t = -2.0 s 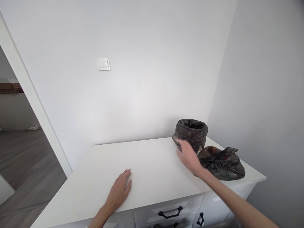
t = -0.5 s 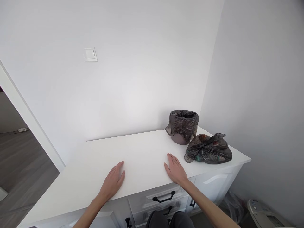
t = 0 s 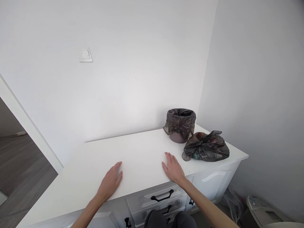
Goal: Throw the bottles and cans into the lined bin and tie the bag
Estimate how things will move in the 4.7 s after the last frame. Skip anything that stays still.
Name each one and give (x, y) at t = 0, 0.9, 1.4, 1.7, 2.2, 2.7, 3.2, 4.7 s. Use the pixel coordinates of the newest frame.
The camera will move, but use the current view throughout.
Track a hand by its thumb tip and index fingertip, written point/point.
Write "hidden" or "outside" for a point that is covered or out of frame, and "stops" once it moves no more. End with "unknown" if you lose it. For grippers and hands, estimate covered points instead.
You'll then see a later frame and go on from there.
loose dark plastic bag: (207, 147) (207, 147) (207, 147) (207, 147) (204, 149) (203, 148) (176, 161) (141, 171)
left hand: (121, 172)/(121, 163) (122, 172)/(121, 163) (121, 173)/(121, 163) (121, 173)/(121, 163) (120, 173)/(120, 164) (120, 174)/(120, 165) (119, 177)/(121, 168) (124, 173)/(126, 173)
right hand: (164, 162)/(166, 153) (164, 162)/(165, 156) (167, 163)/(166, 154) (193, 148)/(191, 140) (203, 151)/(202, 146) (198, 151)/(199, 147) (159, 168)/(160, 167) (150, 192)/(149, 193)

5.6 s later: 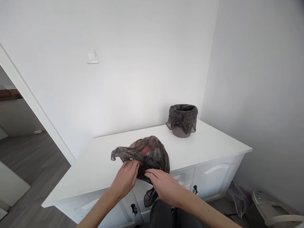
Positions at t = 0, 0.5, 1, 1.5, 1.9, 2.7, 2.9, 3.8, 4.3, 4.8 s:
loose dark plastic bag: (146, 158) (148, 155) (136, 157) (132, 157) (135, 158) (133, 160) (131, 160) (131, 158) (138, 165) (138, 165)
clear bottle with teal cap: hidden hidden hidden (127, 168) (127, 163) (80, 146) (86, 145) (91, 145) stops
orange soda can: hidden hidden hidden hidden hidden (143, 155) (143, 155) (142, 153) (144, 167) (94, 171)
left hand: (138, 167)/(142, 166) (143, 163)/(143, 154) (130, 173)/(129, 163) (128, 175)/(124, 163) (124, 165)/(125, 160) (77, 138)/(73, 140) (85, 137)/(82, 139) (84, 138)/(75, 134) (141, 180)/(144, 187) (106, 175)/(104, 170)
right hand: (156, 183)/(144, 176) (154, 166)/(152, 154) (143, 159)/(144, 153) (142, 159)/(144, 156) (143, 160)/(144, 157) (144, 161)/(140, 153) (144, 160)/(140, 154) (140, 156)/(141, 149) (149, 173)/(152, 161) (151, 180)/(148, 166)

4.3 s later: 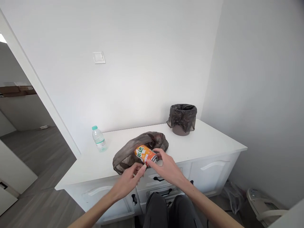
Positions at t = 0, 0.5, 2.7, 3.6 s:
loose dark plastic bag: (139, 149) (139, 149) (144, 154) (153, 149)
orange soda can: (146, 155) (104, 156) (98, 149) (98, 149)
left hand: (143, 165)/(145, 172) (114, 159)/(111, 157) (97, 166)/(90, 161) (163, 183)/(159, 161)
right hand: (150, 160)/(153, 151) (151, 165)/(149, 154) (150, 142)/(148, 139) (164, 182)/(161, 164)

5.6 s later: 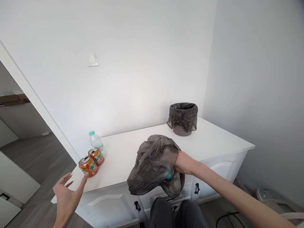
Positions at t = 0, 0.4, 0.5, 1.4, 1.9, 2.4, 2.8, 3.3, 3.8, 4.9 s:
loose dark plastic bag: hidden (156, 169) (157, 169) (156, 170) (156, 170) (156, 170) (156, 170) (156, 171) (153, 172) (142, 186)
clear bottle with teal cap: hidden (162, 168) (165, 169) (108, 178) (97, 162) (100, 156) stops
left hand: (91, 174)/(74, 173) (102, 187)/(94, 178) (118, 200)/(118, 192) (109, 186)/(106, 173) (113, 166)/(103, 163) unknown

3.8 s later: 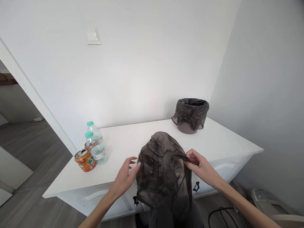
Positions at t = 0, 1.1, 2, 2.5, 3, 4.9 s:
loose dark plastic bag: (163, 172) (145, 184) (163, 166) (157, 164) (150, 164) (137, 169)
left hand: (139, 165)/(138, 160) (126, 164)/(137, 154) (157, 194)/(166, 172) (132, 165)/(140, 161) (139, 185)/(142, 165) (141, 188)/(149, 182)
right hand: (185, 161)/(189, 162) (163, 152)/(163, 150) (193, 144)/(192, 138) (187, 171)/(182, 158) (182, 160)/(181, 162) (128, 151)/(131, 155)

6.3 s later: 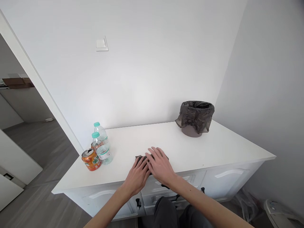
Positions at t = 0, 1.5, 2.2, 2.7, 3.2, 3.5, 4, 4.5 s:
loose dark plastic bag: (151, 164) (207, 152) (211, 147) (210, 149) stops
small bin with dark liner: (196, 118) (196, 118) (196, 118) (196, 118) (183, 117) (163, 132) (158, 135) (158, 135)
left hand: (150, 172)/(154, 163) (134, 167)/(134, 157) (134, 166)/(137, 154) (132, 167)/(134, 155) (131, 168)/(132, 157) (130, 169)/(131, 159) (131, 168)/(133, 158) (107, 139)/(105, 131)
right hand: (151, 161)/(146, 154) (206, 150)/(205, 142) (205, 147)/(203, 140) (204, 130)/(205, 120) (183, 114)/(184, 114) (167, 126)/(168, 127) (182, 147)/(184, 138) (184, 152)/(181, 154)

